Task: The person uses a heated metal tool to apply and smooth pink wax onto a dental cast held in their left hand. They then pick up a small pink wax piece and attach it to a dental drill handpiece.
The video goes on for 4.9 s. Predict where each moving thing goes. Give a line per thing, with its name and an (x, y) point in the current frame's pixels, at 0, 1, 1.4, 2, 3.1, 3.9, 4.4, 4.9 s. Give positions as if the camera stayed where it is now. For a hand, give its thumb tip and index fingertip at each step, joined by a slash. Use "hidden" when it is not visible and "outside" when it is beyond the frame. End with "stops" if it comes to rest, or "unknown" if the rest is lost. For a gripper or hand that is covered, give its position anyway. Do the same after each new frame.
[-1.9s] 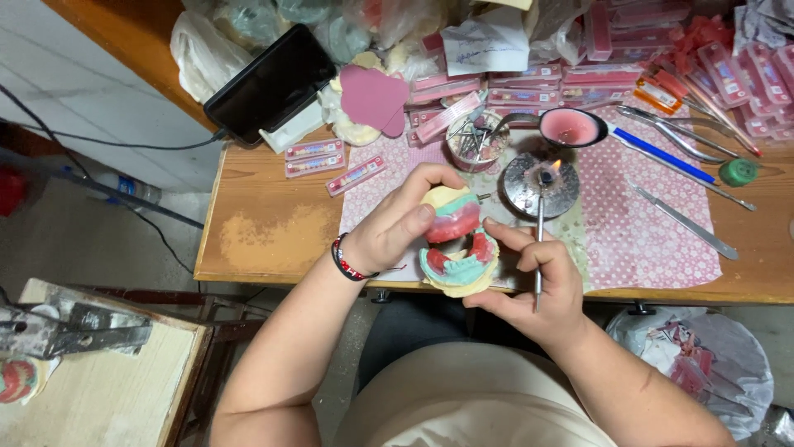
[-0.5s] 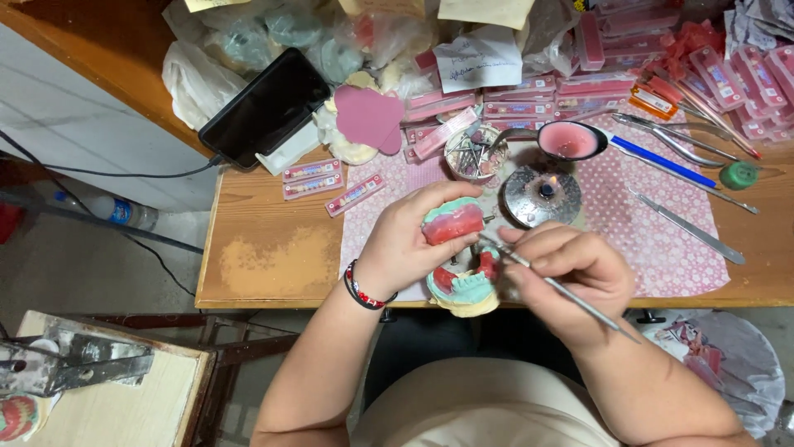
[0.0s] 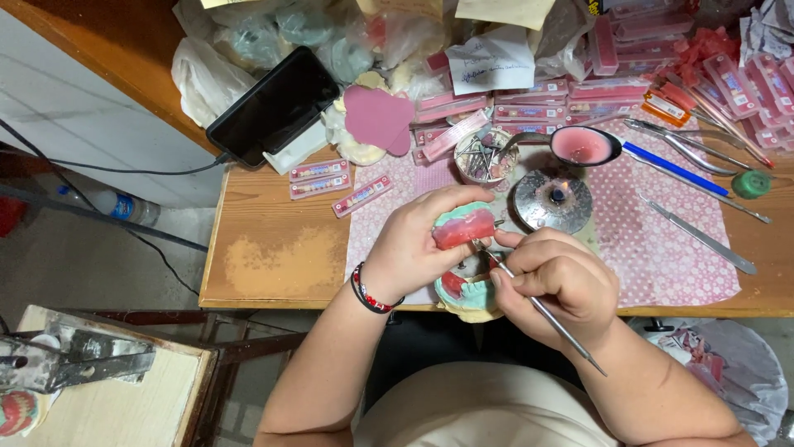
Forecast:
slim metal wax tool: (541, 308) (524, 315) (571, 268) (529, 301) (522, 312) (523, 309) (528, 296) (554, 269)
right hand: (485, 267)/(511, 288) (479, 267)/(499, 286) (495, 243)/(522, 262) (481, 255)/(510, 283) (483, 266)/(497, 287) (485, 264)/(495, 281) (484, 246)/(511, 278) (492, 242)/(490, 231)

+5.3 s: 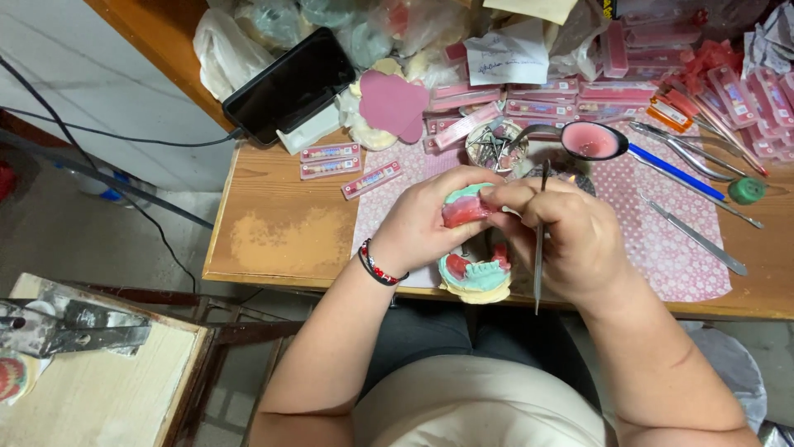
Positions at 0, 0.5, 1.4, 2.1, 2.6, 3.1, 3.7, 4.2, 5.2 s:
slim metal wax tool: (540, 238) (585, 245) (552, 280) (692, 166) (748, 163) hidden hidden (649, 206) (691, 216)
round metal spirit burner: (561, 180) (561, 180) (561, 180) (561, 180) (561, 180) (561, 180) (576, 191) stops
left hand: (493, 225)/(501, 177) (496, 227)/(502, 181) (481, 223)/(501, 176) (488, 228)/(489, 180) (489, 227)/(486, 181) (484, 227)/(484, 180) (481, 224)/(484, 174) (481, 223)/(482, 173) (480, 225)/(480, 182)
right hand: (488, 210)/(520, 223) (500, 207)/(539, 218) (500, 212)/(519, 216) (622, 119)/(660, 131) (650, 123)/(705, 122) (691, 211)/(678, 203) (570, 234)/(604, 180) (627, 212)/(629, 207) (585, 232)/(612, 234)

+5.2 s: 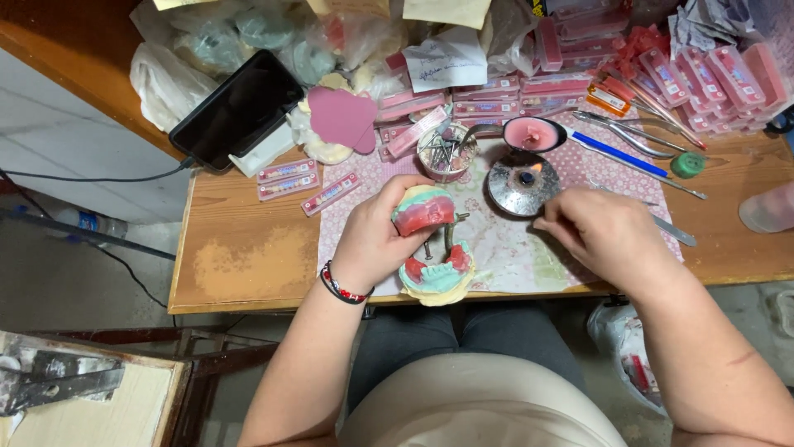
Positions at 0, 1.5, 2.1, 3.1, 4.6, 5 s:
dental cast with pink wax on articulator: (431, 243) (432, 242) (430, 244) (429, 243) (440, 262) (441, 266)
left hand: (434, 229)/(427, 188) (431, 228)/(427, 183) (431, 230)/(426, 188) (431, 230)/(426, 188) (418, 254)/(453, 218) (424, 261)/(456, 227)
right hand: (538, 224)/(562, 223) (523, 222)/(530, 213) (549, 97)/(574, 115) (575, 97)/(571, 61) (459, 319)/(472, 223) (452, 322)/(469, 230)

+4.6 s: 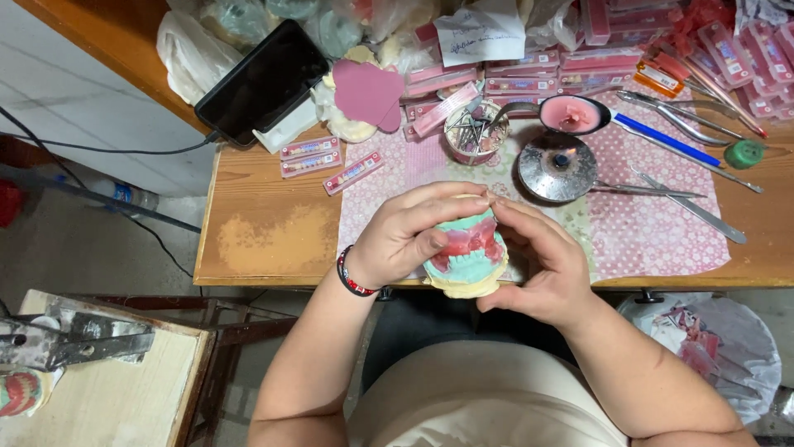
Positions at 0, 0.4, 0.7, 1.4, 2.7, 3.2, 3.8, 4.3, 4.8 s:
dental cast with pink wax on articulator: (466, 246) (468, 251) (468, 251) (466, 239) (458, 231) stops
pink plastic case of denture teeth: (354, 173) (354, 173) (354, 173) (354, 173) (354, 173) (354, 173) (354, 173) (354, 173) (340, 181)
left hand: (445, 236)/(484, 200) (451, 244)/(487, 210) (451, 243)/(487, 209) (442, 217)/(479, 186) (432, 190)/(462, 160) (428, 197)/(452, 154) (376, 181)/(415, 150) (293, 187)/(321, 159) (338, 204)/(330, 185)
right hand: (483, 307)/(503, 207) (477, 309)/(500, 214) (474, 306)/(497, 215) (483, 290)/(505, 244) (486, 262)/(495, 256) (626, 142)/(663, 161) (614, 104)/(586, 78) (603, 91)/(644, 94) (594, 300)/(584, 286)

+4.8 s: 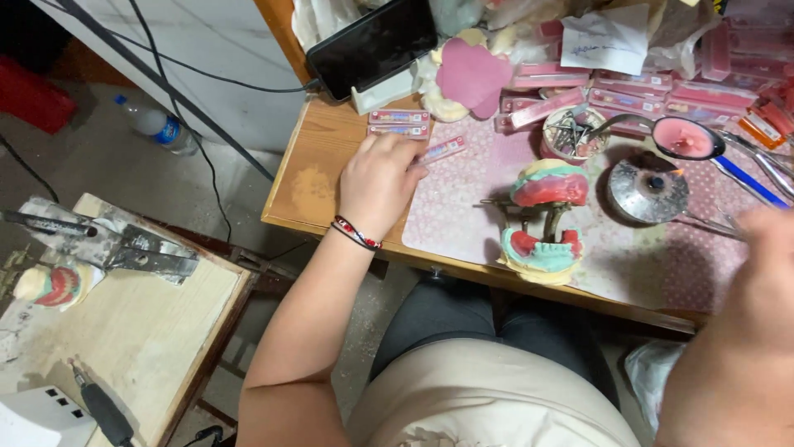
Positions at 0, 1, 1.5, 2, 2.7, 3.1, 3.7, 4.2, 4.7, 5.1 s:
pink plastic case of denture teeth: (438, 151) (350, 207) (369, 199) (372, 188) (395, 168) (390, 167) (400, 159) stops
dark corded dental drill handpiece: (102, 407) (102, 407) (102, 407) (102, 407) (102, 407) (102, 407) (102, 407) (102, 407) (102, 407) (54, 431)
left hand: (421, 175)/(421, 155) (322, 218)/(326, 198) (361, 217)/(360, 184) (357, 204)/(355, 181) (374, 172)/(371, 186) (371, 179)/(371, 185) (341, 307)/(347, 296) (269, 361)/(267, 358) (174, 396)/(173, 394) (127, 416)/(127, 414)
right hand: (694, 314)/(684, 299) (354, 224)/(356, 201) (387, 184)/(384, 182) (394, 204)/(379, 193) (397, 205)/(384, 185) (395, 208)/(386, 185) (361, 283)/(356, 292) (306, 337)/(308, 340) (203, 399)/(169, 403) (241, 367)/(247, 358)

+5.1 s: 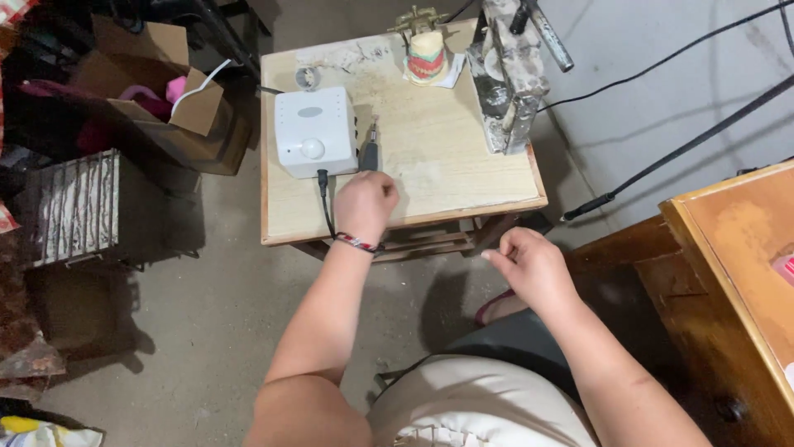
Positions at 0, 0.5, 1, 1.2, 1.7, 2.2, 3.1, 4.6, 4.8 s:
small artificial tooth: hidden hidden hidden (472, 203) (562, 282) (573, 291) stops
dark corded dental drill handpiece: (370, 154) (562, 255) (571, 276) (575, 284) (603, 297) stops
left hand: (392, 192)/(390, 190) (459, 243)/(463, 237) (378, 163)/(381, 164) (466, 203)/(465, 198) (561, 279)/(560, 280) (575, 287)/(573, 285) stops
right hand: (491, 258)/(505, 259) (558, 227)/(537, 248) (591, 244)/(550, 250) (565, 264)/(558, 237) (549, 294)/(569, 306) (558, 297)/(566, 308) (559, 293)/(569, 303) (559, 299)/(573, 308) (562, 298)/(570, 312)

